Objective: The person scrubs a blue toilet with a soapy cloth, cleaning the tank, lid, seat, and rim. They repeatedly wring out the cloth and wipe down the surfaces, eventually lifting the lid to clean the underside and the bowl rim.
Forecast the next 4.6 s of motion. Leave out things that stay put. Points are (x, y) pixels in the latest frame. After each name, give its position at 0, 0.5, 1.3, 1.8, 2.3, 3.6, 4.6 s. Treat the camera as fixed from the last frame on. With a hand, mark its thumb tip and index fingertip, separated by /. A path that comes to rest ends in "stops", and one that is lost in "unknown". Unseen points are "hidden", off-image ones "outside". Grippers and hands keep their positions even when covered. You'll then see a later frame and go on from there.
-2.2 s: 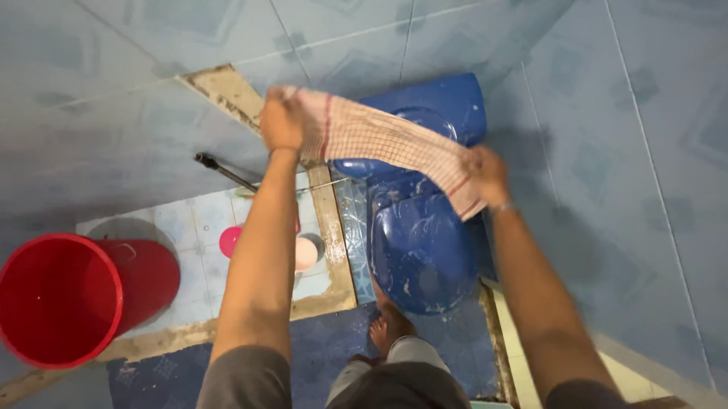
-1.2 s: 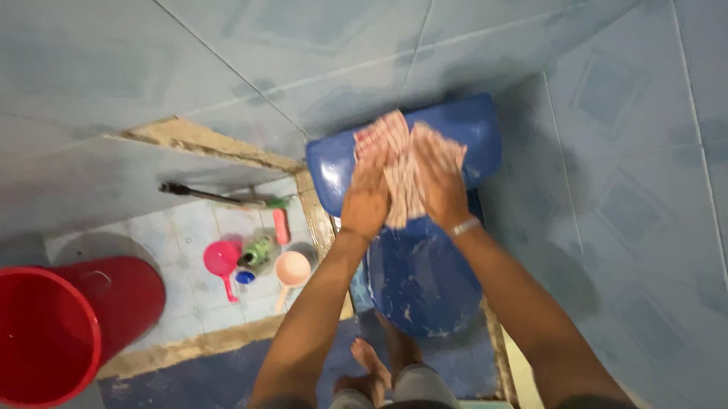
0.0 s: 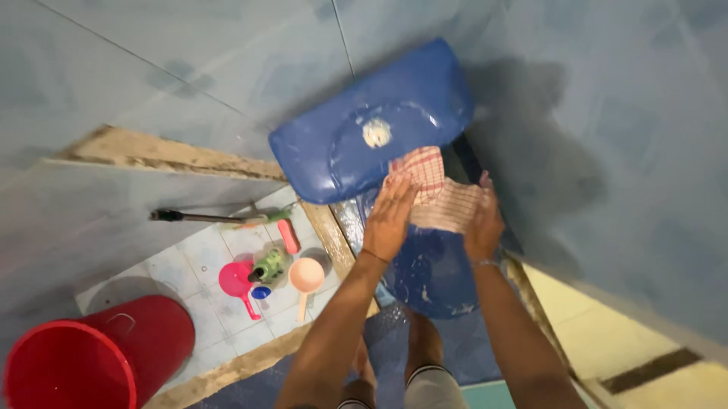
red and white checked cloth: (435, 195) (423, 227) (461, 237) (436, 254) (407, 259) (408, 312) (503, 319)
left hand: (402, 206)/(413, 184) (368, 250)/(374, 244) (377, 282)/(381, 272) (377, 262)/(369, 246) (371, 263)/(361, 248) (351, 228)/(358, 223) (433, 338)/(443, 320)
right hand: (482, 199)/(488, 179) (394, 222)/(429, 205) (443, 231)/(459, 217) (422, 261)/(422, 245) (395, 278)/(391, 257) (392, 316)/(389, 308) (515, 317)/(523, 302)

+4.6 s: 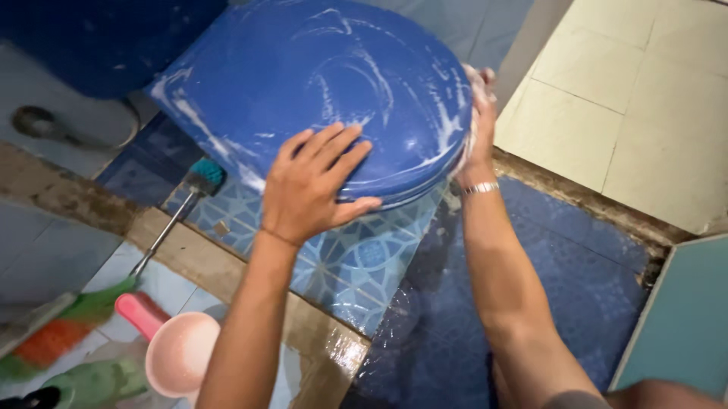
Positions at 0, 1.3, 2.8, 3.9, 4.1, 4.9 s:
red and white checked cloth: (471, 114) (207, 99) (244, 135) (372, 78) (430, 129) (463, 159)
left hand: (381, 197)/(365, 143) (184, 169)/(154, 139) (158, 171)/(136, 134) (298, 133)/(296, 103) (345, 166)/(335, 121) (334, 161)/(354, 137)
right hand: (480, 82)/(471, 57) (181, 134)/(155, 90) (214, 165)/(195, 110) (330, 82)/(329, 32) (416, 145)/(393, 102) (469, 153)/(490, 93)

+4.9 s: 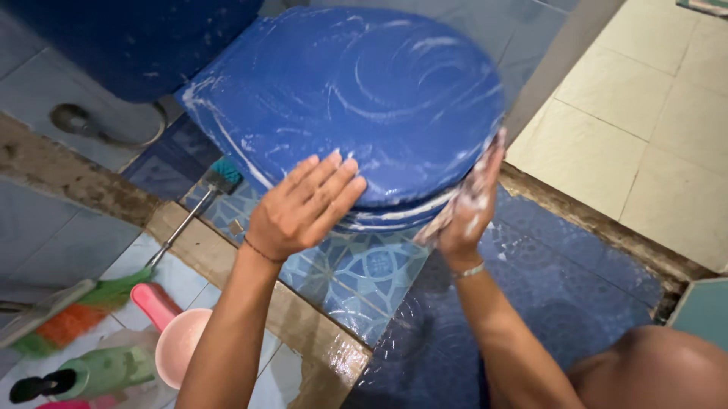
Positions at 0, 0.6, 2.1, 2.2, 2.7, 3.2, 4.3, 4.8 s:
red and white checked cloth: (466, 199) (291, 189) (460, 138) (456, 118) (392, 207) (452, 167) (192, 257) (172, 359)
blue toilet lid: (358, 102) (196, 21) (183, 86) (183, 86) (183, 86) (183, 86) hidden hidden
left hand: (343, 190)/(364, 171) (112, 30)/outside (335, 196)/(341, 186) (340, 198)/(340, 189) (338, 196)/(339, 188) (328, 204)/(335, 191) (214, 304)/(217, 289) (139, 379)/(140, 362)
right hand: (471, 194)/(497, 140) (272, 181)/(265, 146) (444, 134)/(430, 121) (447, 113)/(428, 101) (380, 242)/(369, 202) (426, 201)/(424, 175) (200, 304)/(155, 291) (165, 354)/(151, 347)

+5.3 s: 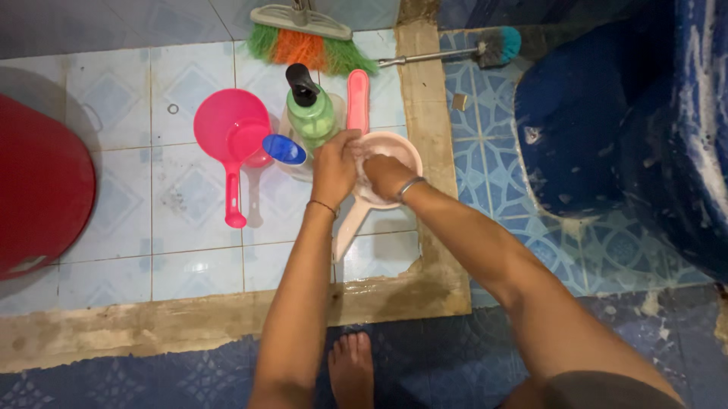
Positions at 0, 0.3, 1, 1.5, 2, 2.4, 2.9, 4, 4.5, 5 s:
red and white checked cloth: (373, 170) (400, 162) (553, 178) (610, 180) outside (662, 190) (538, 197) (713, 168) (650, 132) (633, 104)
left hand: (344, 149)/(358, 133) (381, 140)/(389, 130) (581, 136)/(577, 120) (642, 149)/(643, 118) (548, 195)/(549, 187) (535, 195)/(545, 179) (527, 177)/(537, 167) outside (585, 77)/(603, 65) (537, 99)/(548, 89)
right hand: (364, 189)/(370, 175) (393, 158)/(388, 146) (566, 164)/(602, 129) (705, 114)/(711, 104) outside outside (551, 204)/(561, 198) (726, 223)/(723, 196) (616, 155)/(662, 110) (610, 152)/(642, 100)

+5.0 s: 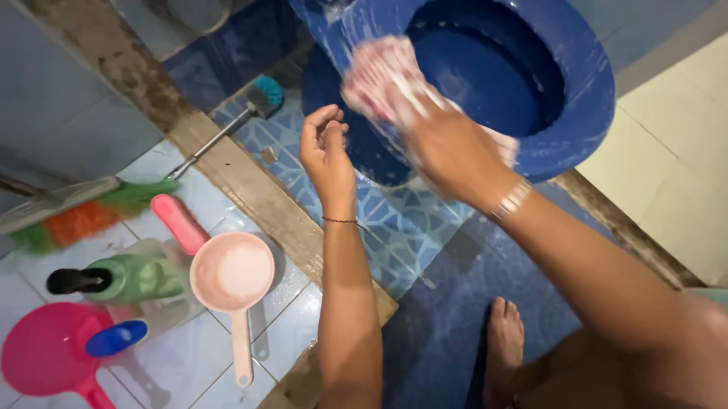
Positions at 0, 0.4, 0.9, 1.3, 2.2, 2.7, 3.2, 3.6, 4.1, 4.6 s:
red and white checked cloth: (398, 93) (411, 98) (394, 99) (547, 150) (545, 149) (612, 115) (619, 41) outside outside outside
left hand: (335, 124)/(336, 110) (337, 129)/(339, 116) (323, 126)/(324, 110) (404, 120)/(410, 105) (520, 122)/(505, 120) (531, 139)/(503, 118) (491, 66)/(482, 19) (473, 16)/outside (480, 11)/outside (478, 13)/outside
right hand: (413, 138)/(402, 88) (405, 135)/(396, 96) (401, 138)/(372, 108) (549, 150)/(540, 135) (512, 170)/(533, 129) (636, 115)/(622, 105) (628, 68)/(617, 36) outside outside outside

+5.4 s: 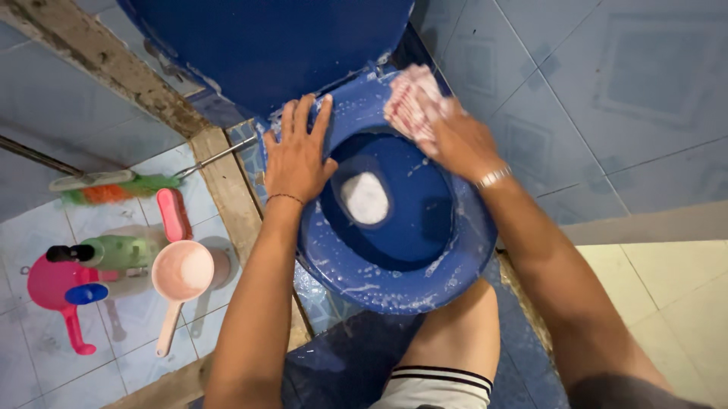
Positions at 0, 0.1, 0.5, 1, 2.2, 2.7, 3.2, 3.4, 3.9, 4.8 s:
red and white checked cloth: (416, 105) (405, 98) (437, 132) (398, 107) (456, 241) (420, 188) (410, 168) (416, 204) (430, 134) (411, 108)
left hand: (333, 166)/(326, 97) (333, 166)/(326, 98) (332, 169)/(324, 99) (330, 173)/(325, 103) (323, 189)/(300, 132) (313, 199)/(288, 142) (315, 195)/(288, 137) (315, 194)/(287, 137) (318, 198)/(290, 142) (313, 196)/(288, 136)
right hand: (420, 142)/(417, 89) (410, 135)/(398, 79) (442, 167)/(427, 129) (406, 144)/(395, 92) (414, 252)/(419, 229) (390, 211)/(384, 173) (392, 188)/(383, 154) (395, 213)/(399, 198) (444, 132)/(441, 97) (411, 127)/(421, 112)

